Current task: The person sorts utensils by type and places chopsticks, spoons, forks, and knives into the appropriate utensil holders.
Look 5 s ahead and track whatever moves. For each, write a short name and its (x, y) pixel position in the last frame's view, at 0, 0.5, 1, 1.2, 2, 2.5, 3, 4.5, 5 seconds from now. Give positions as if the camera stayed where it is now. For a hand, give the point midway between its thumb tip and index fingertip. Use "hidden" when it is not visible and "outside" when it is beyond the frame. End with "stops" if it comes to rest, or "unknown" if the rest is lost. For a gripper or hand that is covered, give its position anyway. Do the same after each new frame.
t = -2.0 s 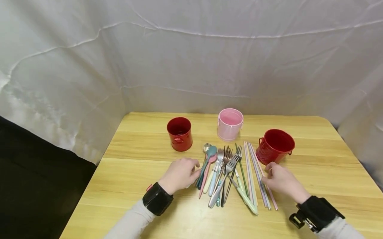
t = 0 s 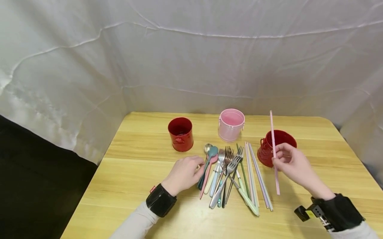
pink chopstick: (275, 153) (310, 114) (289, 121) (282, 126) (278, 128) stops
teal spoon: (208, 164) (208, 164) (208, 164) (208, 164) (208, 164) (208, 164) (209, 163) (199, 149) (180, 117)
left hand: (206, 167) (209, 166) (210, 167) (209, 168) (201, 168) (205, 168) (208, 166) (200, 150) (182, 118)
right hand: (274, 157) (298, 126) (286, 132) (284, 134) (265, 162) (250, 166) (247, 168) (245, 165) (243, 164)

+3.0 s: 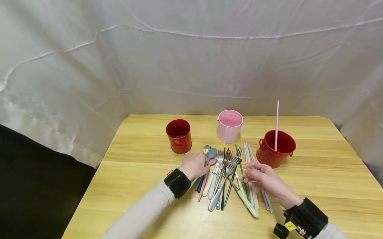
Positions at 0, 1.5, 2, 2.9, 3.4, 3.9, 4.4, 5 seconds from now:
teal spoon: (206, 165) (196, 152) (176, 119) (175, 124) (180, 128) stops
left hand: (207, 167) (198, 152) (179, 120) (177, 122) (175, 129) (197, 148) (223, 183) (225, 184)

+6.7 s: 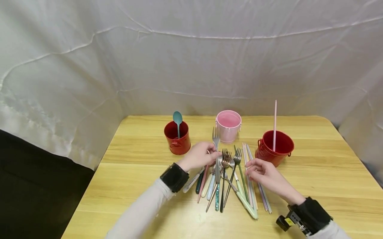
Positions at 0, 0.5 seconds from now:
silver fork: (217, 153) (216, 124)
left hand: (219, 156) (219, 127)
right hand: (249, 170) (245, 157)

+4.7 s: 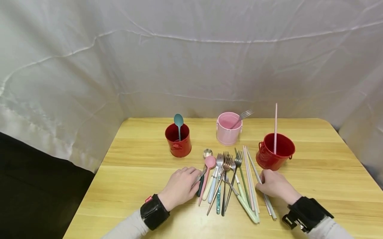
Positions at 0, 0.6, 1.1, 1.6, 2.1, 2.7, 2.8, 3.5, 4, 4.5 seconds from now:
pale green chopstick: (261, 183) (261, 181) (268, 161) (286, 136) (307, 113) (285, 127) (277, 131) stops
left hand: (202, 178) (204, 176) (207, 176) (208, 174) (209, 171) (209, 172) (209, 172) (206, 174) stops
right hand: (262, 184) (262, 183) (267, 165) (284, 143) (297, 126) (283, 137) (283, 138) (266, 157) (258, 175) (260, 179)

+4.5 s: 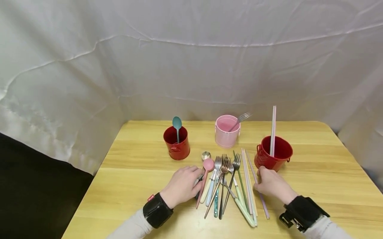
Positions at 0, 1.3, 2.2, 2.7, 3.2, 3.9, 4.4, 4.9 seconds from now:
lavender chopstick: (258, 185) (263, 185) (278, 150) (311, 123) (300, 125) (275, 133) stops
right hand: (258, 182) (263, 186) (275, 156) (301, 135) (296, 132) (285, 148) (257, 164) (248, 169)

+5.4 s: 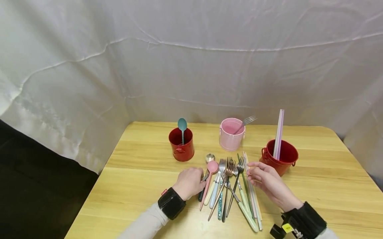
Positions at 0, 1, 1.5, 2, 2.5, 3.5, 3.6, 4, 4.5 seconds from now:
pink spoon: (208, 182) (207, 180) (205, 177) (204, 167) (189, 145) (175, 127) (176, 128) (182, 134) (182, 134)
left hand: (204, 181) (209, 179) (207, 178) (208, 164) (198, 145) (176, 126) (178, 127) (178, 133) (190, 144)
right hand: (249, 169) (245, 156) (239, 159) (241, 157) (235, 159) (221, 159) (221, 159) (226, 160) (230, 162)

